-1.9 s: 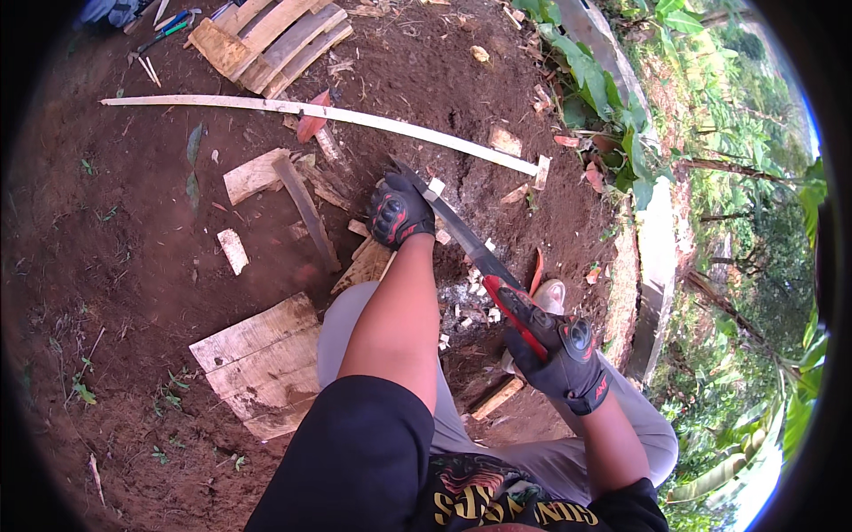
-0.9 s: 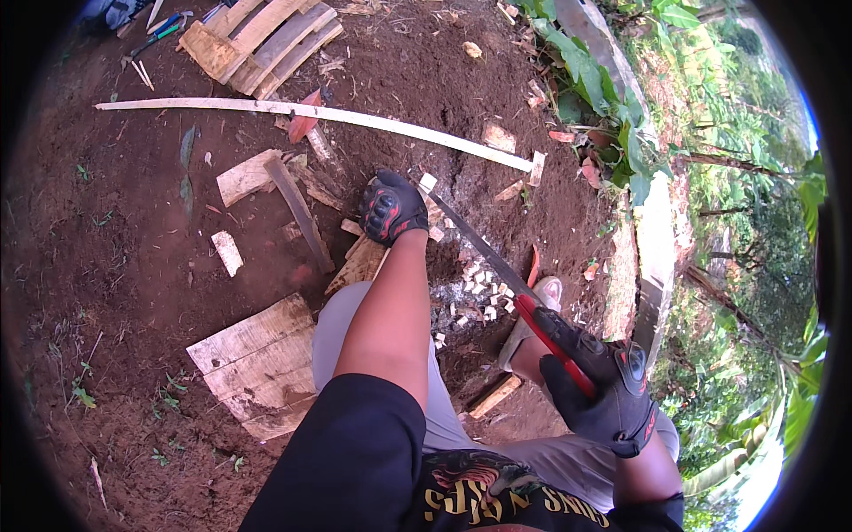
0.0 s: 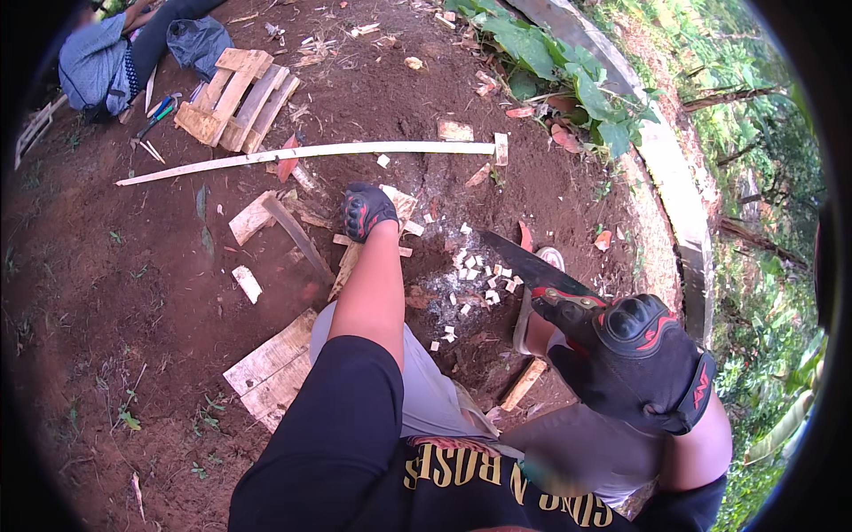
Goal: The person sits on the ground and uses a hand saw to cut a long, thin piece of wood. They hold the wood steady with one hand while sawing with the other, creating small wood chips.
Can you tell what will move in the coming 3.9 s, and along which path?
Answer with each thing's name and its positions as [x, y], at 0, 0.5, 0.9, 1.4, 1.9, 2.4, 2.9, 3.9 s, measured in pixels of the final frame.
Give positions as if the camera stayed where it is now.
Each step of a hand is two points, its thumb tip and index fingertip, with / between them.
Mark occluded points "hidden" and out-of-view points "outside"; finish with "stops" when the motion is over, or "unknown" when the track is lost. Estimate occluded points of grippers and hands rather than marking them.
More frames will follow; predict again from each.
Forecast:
thin straight wooden strip: [367, 239] [387, 322] [398, 315] [406, 310] [392, 301] [412, 265] [392, 266] [388, 254]
left hand: [352, 184]/[360, 197] [333, 173]/[336, 187] [386, 276]/[355, 264] [377, 264]/[356, 254] [374, 248]/[352, 238] [395, 259]/[347, 217] [386, 251]/[347, 216] [392, 243]/[346, 233]
right hand: [573, 344]/[565, 318] [544, 314]/[533, 282] [528, 300]/[529, 281] [523, 319]/[524, 299] [527, 317]/[529, 296] [559, 343]/[552, 302] [554, 346]/[543, 305] [595, 302]/[585, 272]

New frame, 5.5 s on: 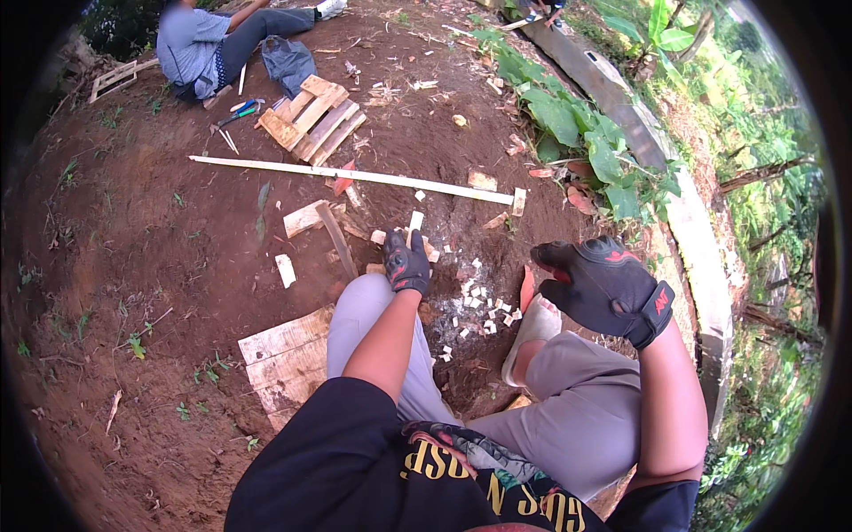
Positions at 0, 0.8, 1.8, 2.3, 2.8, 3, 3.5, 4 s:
hand saw with red handle: [543, 262] [491, 218] [463, 224] [470, 222] [472, 220] [471, 216] [429, 208] [437, 209]
left hand: [421, 234]/[401, 231] [404, 223]/[401, 229] stops
right hand: [553, 291]/[545, 256] [514, 281]/[511, 239] [501, 276]/[493, 252] [507, 263]/[503, 244] [521, 261]/[513, 241] [513, 266]/[505, 246] [456, 240]/[448, 221] [477, 244]/[468, 226]

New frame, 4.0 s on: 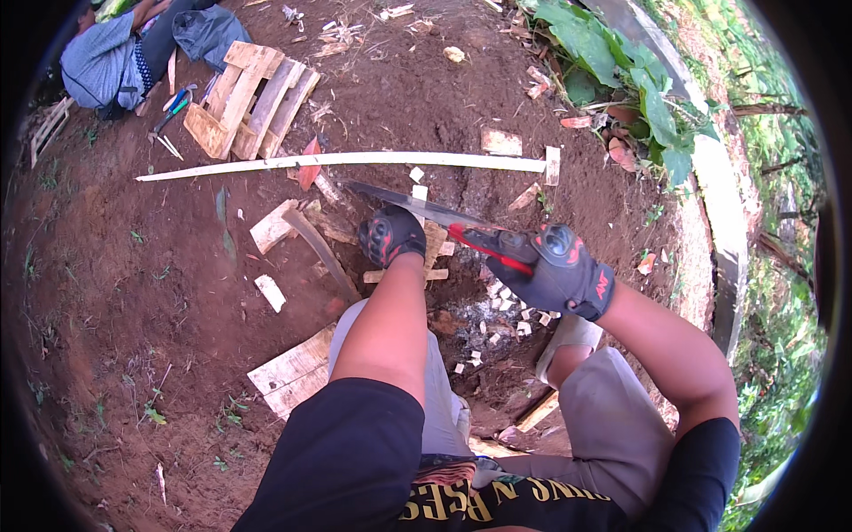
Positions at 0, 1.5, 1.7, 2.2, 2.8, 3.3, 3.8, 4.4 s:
hand saw with red handle: [443, 219] [527, 236] [559, 253] [464, 213] [510, 222] [507, 227] [480, 214] [479, 222]
thin straight wooden strip: [417, 231] [412, 228] [412, 224] [419, 222] [431, 220] [422, 224] stops
right hand: [509, 272]/[494, 243] [589, 294]/[573, 254] [610, 311]/[601, 276] [533, 261]/[507, 222] [565, 270]/[542, 235] [568, 267]/[546, 230] [547, 256]/[512, 208] [550, 272]/[521, 225]

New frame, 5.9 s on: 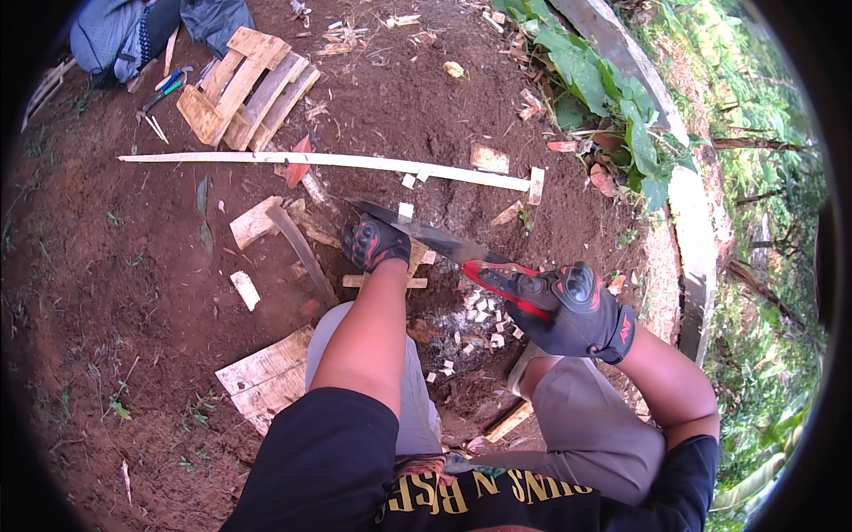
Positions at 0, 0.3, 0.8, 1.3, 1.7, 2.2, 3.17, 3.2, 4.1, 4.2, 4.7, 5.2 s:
hand saw with red handle: [455, 251] [448, 257] [468, 252] [435, 235] [445, 237] [459, 251] [476, 264] [475, 260] [471, 292] [484, 296] [581, 316] [573, 311]
thin straight wooden strip: [401, 243] [402, 241] [394, 243] [401, 239] [400, 238] [396, 239] [391, 238] [391, 239] [383, 254] [386, 247] [385, 265] [389, 316]
left hand: [392, 222]/[373, 220] [394, 219]/[379, 220] [381, 224]/[372, 227] [382, 217]/[378, 221] [378, 215]/[378, 225] [378, 214]/[376, 224] [371, 217]/[369, 228] [371, 218]/[369, 229] [368, 221]/[368, 225] [367, 212]/[365, 219] [369, 197]/[367, 205] [374, 232]/[347, 229]
right hand: [523, 316]/[502, 289] [511, 319]/[488, 290] [530, 312]/[510, 271] [493, 285]/[466, 242] [488, 292]/[472, 245] [521, 309]/[496, 266] [517, 319]/[494, 281] [513, 314]/[489, 275] [511, 362]/[496, 314] [515, 370]/[503, 321] [594, 375]/[592, 333] [588, 336]/[586, 298]

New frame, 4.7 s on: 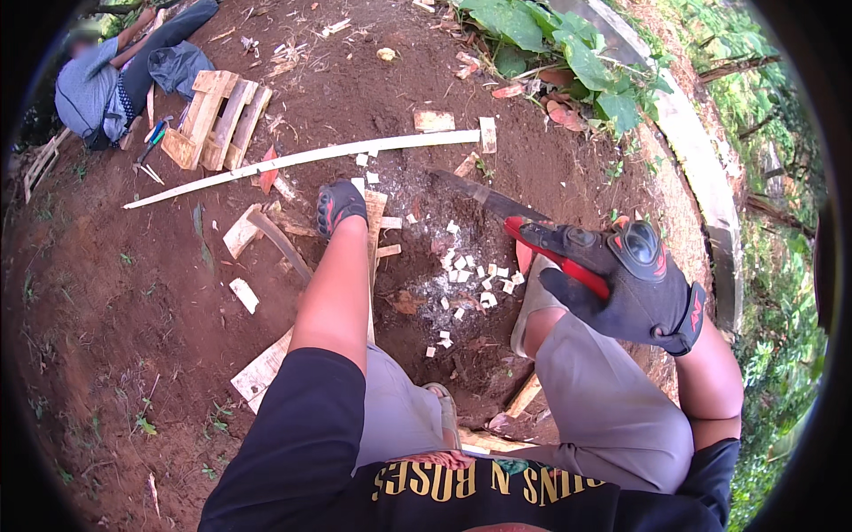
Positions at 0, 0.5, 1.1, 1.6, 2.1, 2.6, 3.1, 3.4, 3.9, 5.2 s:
hand saw with red handle: [513, 217] [505, 215] [509, 200] [519, 206] [528, 206] [527, 210] [530, 209] [529, 219] [538, 205] [436, 210]
thin straight wooden strip: [363, 246] [365, 288] [352, 278] [357, 259] [352, 262] [352, 269] [360, 262] [359, 236] [365, 225] [377, 225]
left hand: [334, 185]/[337, 195] [330, 207]/[312, 213] [353, 284]/[350, 281] [361, 263]/[356, 260] [362, 271]/[357, 268] [359, 292]/[353, 283] [369, 218]/[332, 219] [335, 193]/[325, 216] [336, 201]/[333, 214] [348, 202]/[341, 215]
right hand: [557, 288]/[534, 234] [529, 238]/[520, 200] [542, 214]/[531, 188] [546, 226]/[535, 199] [555, 228]/[543, 199] [557, 233]/[543, 205] [558, 236]/[545, 204] [559, 251]/[545, 214] [578, 255]/[566, 206] [491, 262]/[463, 216]

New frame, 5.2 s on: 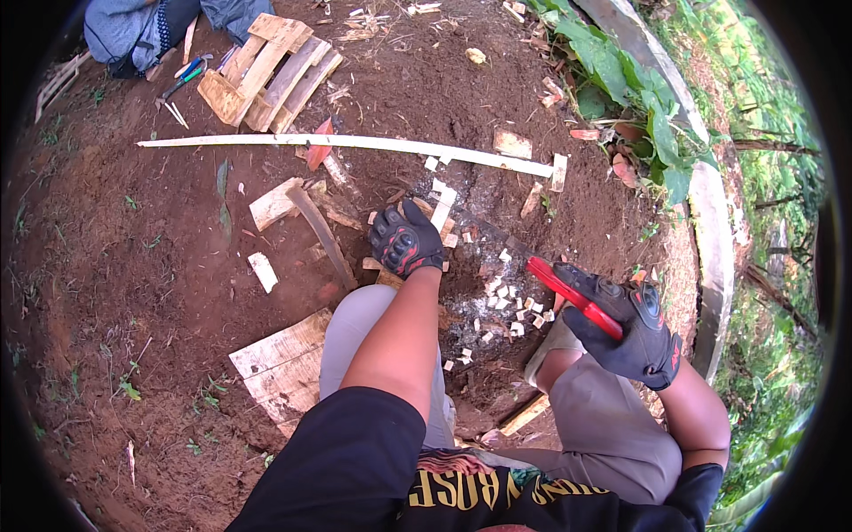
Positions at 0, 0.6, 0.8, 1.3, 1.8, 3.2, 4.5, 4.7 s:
hand saw with red handle: [531, 262] [520, 255] [522, 256] [495, 238] [529, 256] [553, 260] [500, 250] [511, 263]
right hand: [568, 323]/[558, 278] [566, 318]/[553, 272] [570, 314]/[555, 271] [549, 300]/[531, 256] [573, 314]/[555, 264] [587, 330]/[578, 270] [542, 315]/[526, 265] [556, 322]/[543, 270]

